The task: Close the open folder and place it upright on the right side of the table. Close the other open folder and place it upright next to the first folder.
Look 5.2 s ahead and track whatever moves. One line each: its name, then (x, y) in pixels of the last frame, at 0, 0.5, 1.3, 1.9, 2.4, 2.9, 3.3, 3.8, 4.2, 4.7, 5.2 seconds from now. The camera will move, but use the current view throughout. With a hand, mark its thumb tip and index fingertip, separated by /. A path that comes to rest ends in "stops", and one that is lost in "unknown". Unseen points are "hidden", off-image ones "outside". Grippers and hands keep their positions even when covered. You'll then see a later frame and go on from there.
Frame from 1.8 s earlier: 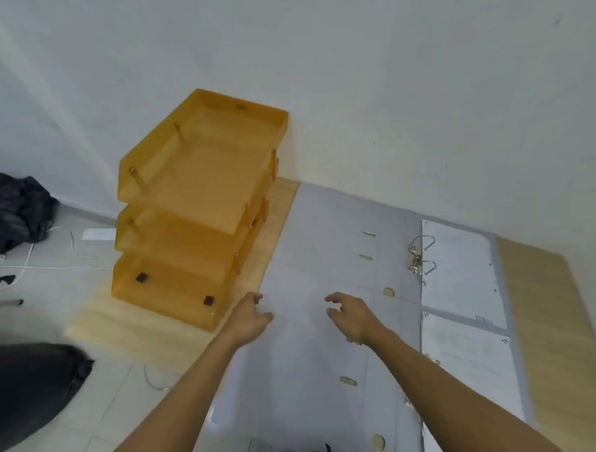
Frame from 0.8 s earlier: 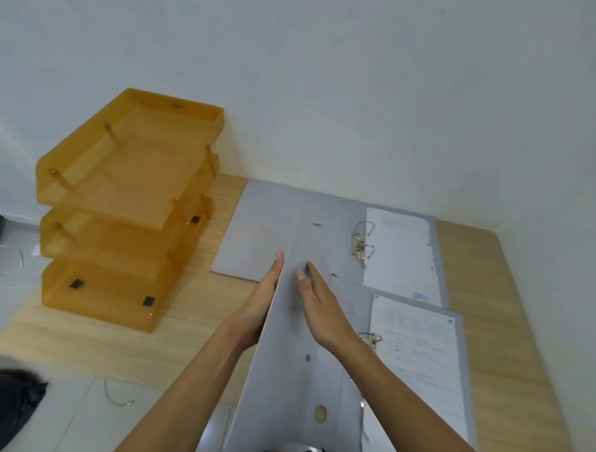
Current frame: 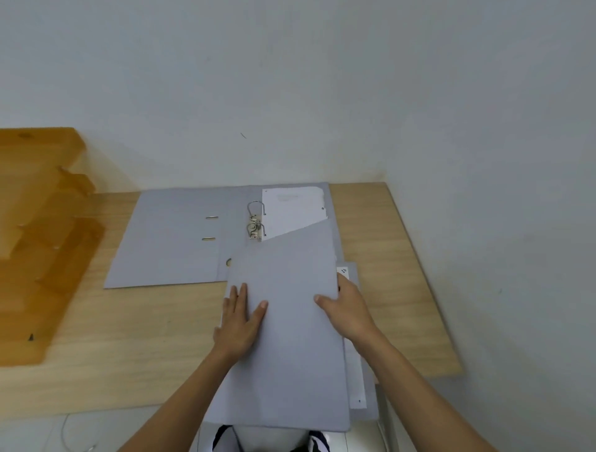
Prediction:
grey lever arch folder: (289, 331) (305, 337) (327, 324) (390, 210) (398, 213) (411, 187) (414, 178) stops
left hand: (264, 301)/(242, 284) (266, 354)/(245, 341) (298, 293)/(317, 301) (386, 278)/(377, 229) (400, 256)/(381, 214) (423, 223)/(398, 178) (423, 214)/(403, 173) (425, 215)/(402, 176) (400, 217)/(401, 203) (313, 236)/(318, 230) (187, 253)/(194, 248)
right hand: (318, 299)/(315, 281) (338, 336)/(348, 304) (326, 302)/(342, 293) (382, 239)/(408, 208) (413, 243)/(422, 219) (425, 221)/(432, 215) (430, 212)/(440, 202) (430, 215)/(441, 202) (429, 220)/(436, 206) (354, 233)/(350, 222) (236, 248)/(233, 241)

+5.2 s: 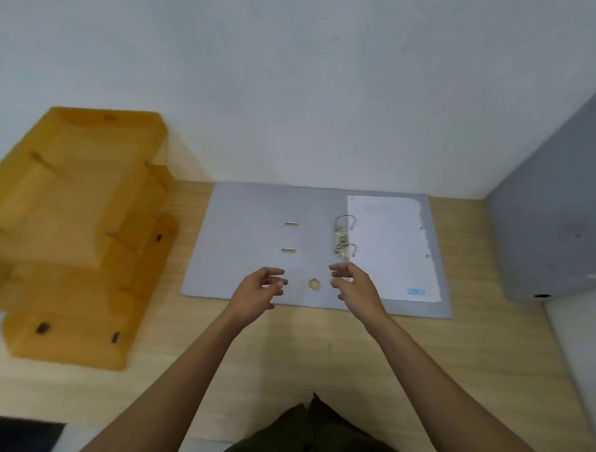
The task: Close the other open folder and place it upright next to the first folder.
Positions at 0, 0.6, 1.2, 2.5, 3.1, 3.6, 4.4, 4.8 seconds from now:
grey lever arch folder: (317, 247) (326, 251) (341, 237) (381, 259) (410, 268) (472, 220) (551, 241) (565, 217)
left hand: (279, 281)/(284, 274) (207, 278)/(183, 272) (239, 201)/(280, 204) (364, 292)/(332, 282) (385, 270)/(407, 286) (534, 286)/(504, 253) (539, 308)/(524, 251) (545, 289)/(529, 229)
right hand: (333, 281)/(328, 270) (272, 279)/(276, 270) (272, 226)/(264, 222) (430, 318)/(435, 283) (441, 289)/(437, 275) (524, 270)/(514, 236) (554, 313)/(564, 280) (559, 293)/(570, 293)

